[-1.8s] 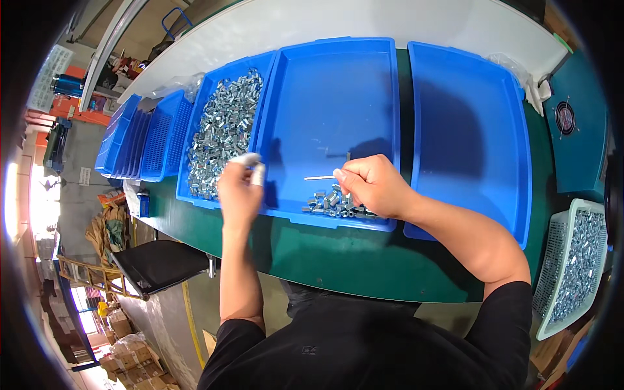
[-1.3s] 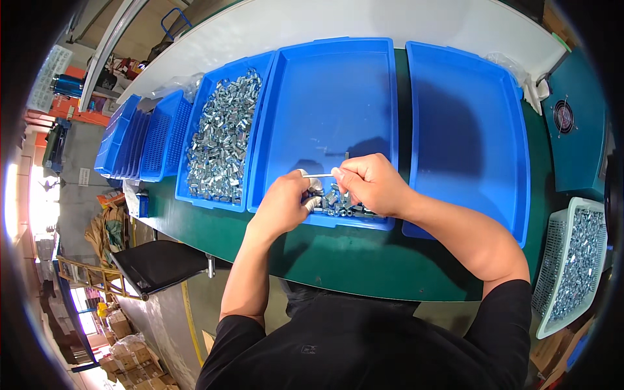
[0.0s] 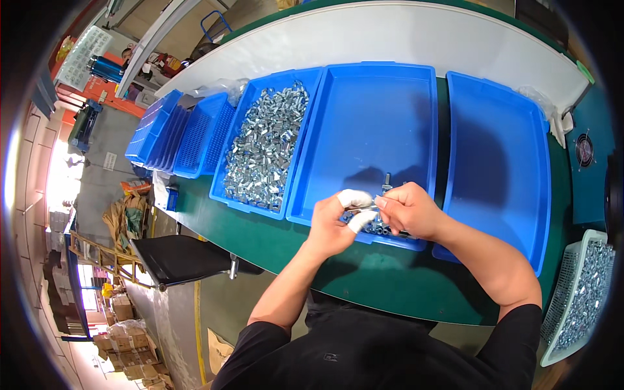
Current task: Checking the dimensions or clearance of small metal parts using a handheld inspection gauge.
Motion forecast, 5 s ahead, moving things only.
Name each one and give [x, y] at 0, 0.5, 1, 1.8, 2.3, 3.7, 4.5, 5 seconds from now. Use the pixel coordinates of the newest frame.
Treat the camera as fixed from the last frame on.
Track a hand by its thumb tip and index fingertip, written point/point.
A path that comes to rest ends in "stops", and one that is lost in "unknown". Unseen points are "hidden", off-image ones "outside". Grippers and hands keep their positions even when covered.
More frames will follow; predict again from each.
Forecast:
thin steel pin gauge: [365, 208] [360, 195] [361, 194] [362, 207] [371, 207] [361, 194] [366, 204] [364, 194]
small silver metal sleeve: hidden hidden hidden hidden hidden [342, 194] [367, 204] [331, 200]
left hand: [368, 209]/[365, 202] [298, 187]/[291, 175] [345, 203]/[349, 193] [361, 205]/[359, 198] [362, 204]/[361, 199] [337, 190]/[337, 181] [365, 206]/[361, 202] [326, 188]/[324, 184]
right hand: [375, 202]/[388, 223] [375, 191]/[386, 212] [375, 191]/[384, 212] [377, 201]/[388, 210] [381, 200]/[392, 220] [377, 191]/[386, 208] stops

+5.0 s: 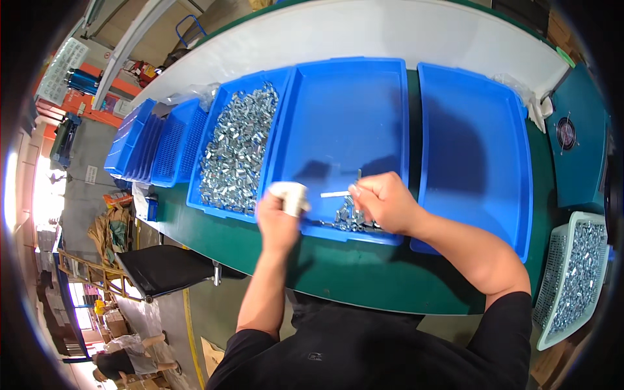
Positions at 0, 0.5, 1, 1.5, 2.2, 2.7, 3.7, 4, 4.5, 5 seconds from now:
thin steel pin gauge: [337, 194] [340, 176] [337, 178] [337, 180] [340, 208] [338, 188] [336, 194] [336, 198] [337, 208] [337, 185]
small silver metal sleeve: hidden hidden hidden hidden [344, 206] [273, 194] hidden hidden hidden hidden
small silver metal sleeve: hidden hidden hidden hidden hidden hidden [323, 196] [327, 199] [341, 207] [275, 192]
left hand: [298, 190]/[297, 186] [331, 204]/[329, 186] [338, 211]/[336, 200] [333, 198]/[329, 191] [343, 210]/[338, 203] [271, 182]/[271, 181] [317, 193]/[318, 186] [324, 195]/[321, 192] [338, 204]/[335, 199] [272, 186]/[268, 183]
right hand: [351, 189]/[362, 210] [357, 171]/[363, 200] [354, 172]/[361, 199] [352, 175]/[362, 202] [348, 200]/[363, 216] [351, 186]/[363, 207] [349, 189]/[363, 206] [350, 195]/[361, 205] [349, 201]/[363, 212] [353, 183]/[364, 204]

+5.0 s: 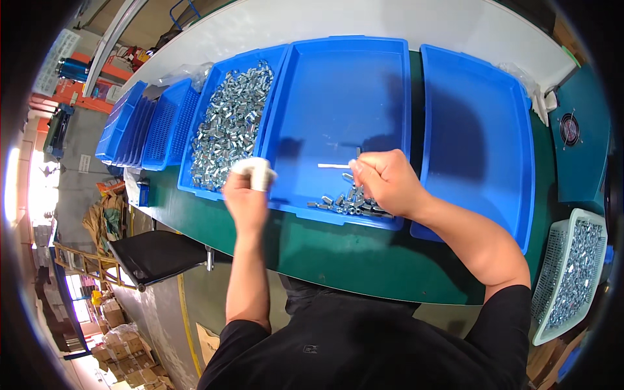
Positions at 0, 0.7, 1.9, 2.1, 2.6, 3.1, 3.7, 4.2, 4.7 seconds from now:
thin steel pin gauge: [335, 166] [337, 162] [338, 189] [336, 191] [332, 188] [371, 114] [335, 164] [331, 180] [334, 196]
small silver metal sleeve: hidden [331, 171] [337, 190] [339, 192] [318, 192] hidden hidden hidden hidden
small silver metal sleeve: hidden hidden hidden hidden hidden hidden [320, 175] [314, 181] [336, 196]
left hand: [267, 166]/[263, 162] [332, 178]/[331, 167] [334, 188]/[331, 184] [338, 193]/[335, 188] [311, 182]/[312, 179] [306, 163]/[306, 144] [317, 179]/[315, 169] [312, 184]/[311, 175] [337, 197]/[334, 187]
right hand: [352, 164]/[363, 186] [353, 158]/[363, 181] [349, 185]/[366, 193] [348, 185]/[365, 197] [347, 183]/[360, 197] [387, 118]/[377, 146] [352, 161]/[367, 182] [347, 177]/[368, 190] [344, 186]/[362, 201]

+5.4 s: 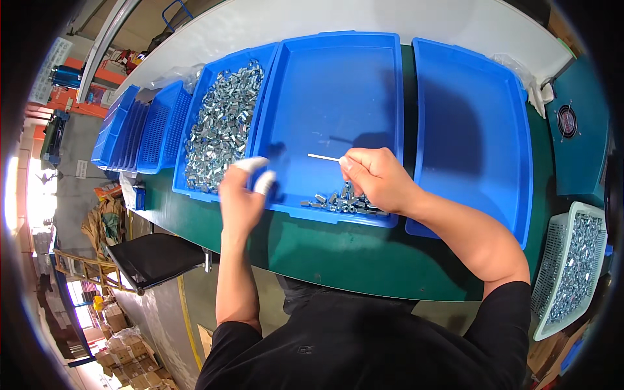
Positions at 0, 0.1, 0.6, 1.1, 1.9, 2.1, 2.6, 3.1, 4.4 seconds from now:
thin steel pin gauge: [326, 158] [326, 158] [322, 160] [324, 173] [326, 187] [324, 175] [328, 154] [327, 159] [326, 190]
small silver metal sleeve: hidden hidden hidden [309, 175] [330, 185] [302, 181] hidden hidden hidden
small silver metal sleeve: hidden hidden hidden hidden hidden hidden hidden [303, 183] [328, 189]
left hand: [268, 172]/[260, 159] [301, 190]/[301, 175] [315, 196]/[317, 188] [308, 180]/[305, 170] [334, 191]/[328, 181] [300, 175]/[298, 168] [302, 197]/[299, 182] [301, 190]/[305, 177] [326, 191]/[323, 183]
right hand: [345, 160]/[353, 180] [344, 162]/[352, 181] [341, 164]/[350, 181] [341, 175]/[357, 188] [338, 181]/[355, 198] [340, 170]/[356, 190] [348, 150]/[357, 177] [344, 156]/[356, 179] [339, 182]/[353, 198]

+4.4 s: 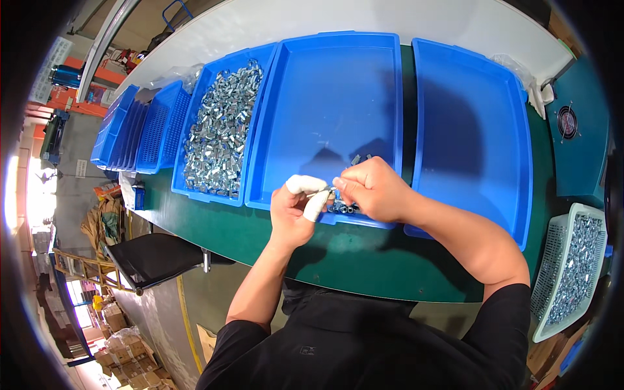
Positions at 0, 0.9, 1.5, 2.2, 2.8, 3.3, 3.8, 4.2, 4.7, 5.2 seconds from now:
thin steel pin gauge: [326, 191] [321, 175] [322, 173] [325, 191] [329, 150] [330, 151] [327, 173] [325, 186] [348, 126] [372, 101]
small silver metal sleeve: hidden hidden [307, 177] [329, 190] hidden hidden hidden hidden hidden hidden
small silver metal sleeve: hidden hidden hidden hidden hidden hidden [316, 173] [328, 185] hidden hidden
left hand: [325, 192]/[322, 184] [309, 199]/[309, 185] [307, 186]/[304, 178] [327, 192]/[324, 186] [235, 159]/[227, 152] [339, 187]/[336, 175] [313, 174]/[313, 165] [328, 190]/[323, 180] [237, 156]/[226, 146] [350, 181]/[370, 165]
right hand: [338, 183]/[352, 199] [339, 170]/[352, 189] [339, 170]/[353, 187] [337, 183]/[354, 195] [345, 151]/[355, 178] [347, 147]/[355, 175] [341, 170]/[356, 187] [338, 179]/[354, 199] [368, 127]/[364, 156] [397, 106]/[381, 135]

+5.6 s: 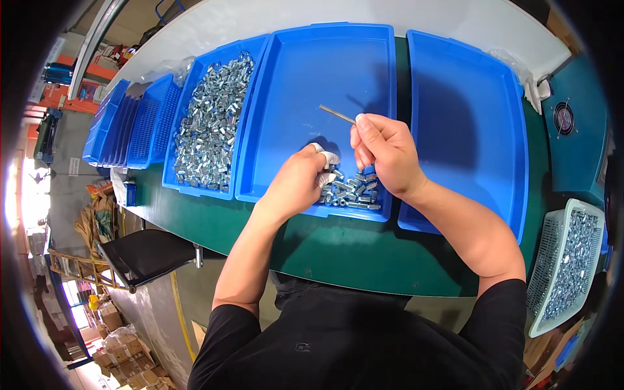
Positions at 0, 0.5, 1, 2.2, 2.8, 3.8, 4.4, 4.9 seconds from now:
thin steel pin gauge: [338, 114] [317, 155] [321, 174] [312, 161] [313, 167] [315, 172] [316, 159] [315, 167]
small silver metal sleeve: hidden [294, 158] [324, 174] hidden hidden hidden hidden hidden
left hand: [321, 176]/[332, 163] [289, 156]/[290, 148] [319, 175]/[316, 166] [297, 180]/[297, 168] [291, 165]/[290, 156] [287, 173]/[285, 167] [307, 172]/[306, 159] [296, 170]/[294, 161]
right hand: [361, 116]/[357, 147] [336, 149]/[349, 171] [332, 169]/[352, 179] [331, 156]/[343, 179] [331, 165]/[344, 181] [330, 166]/[344, 185] [333, 156]/[342, 176] [333, 162]/[347, 177]

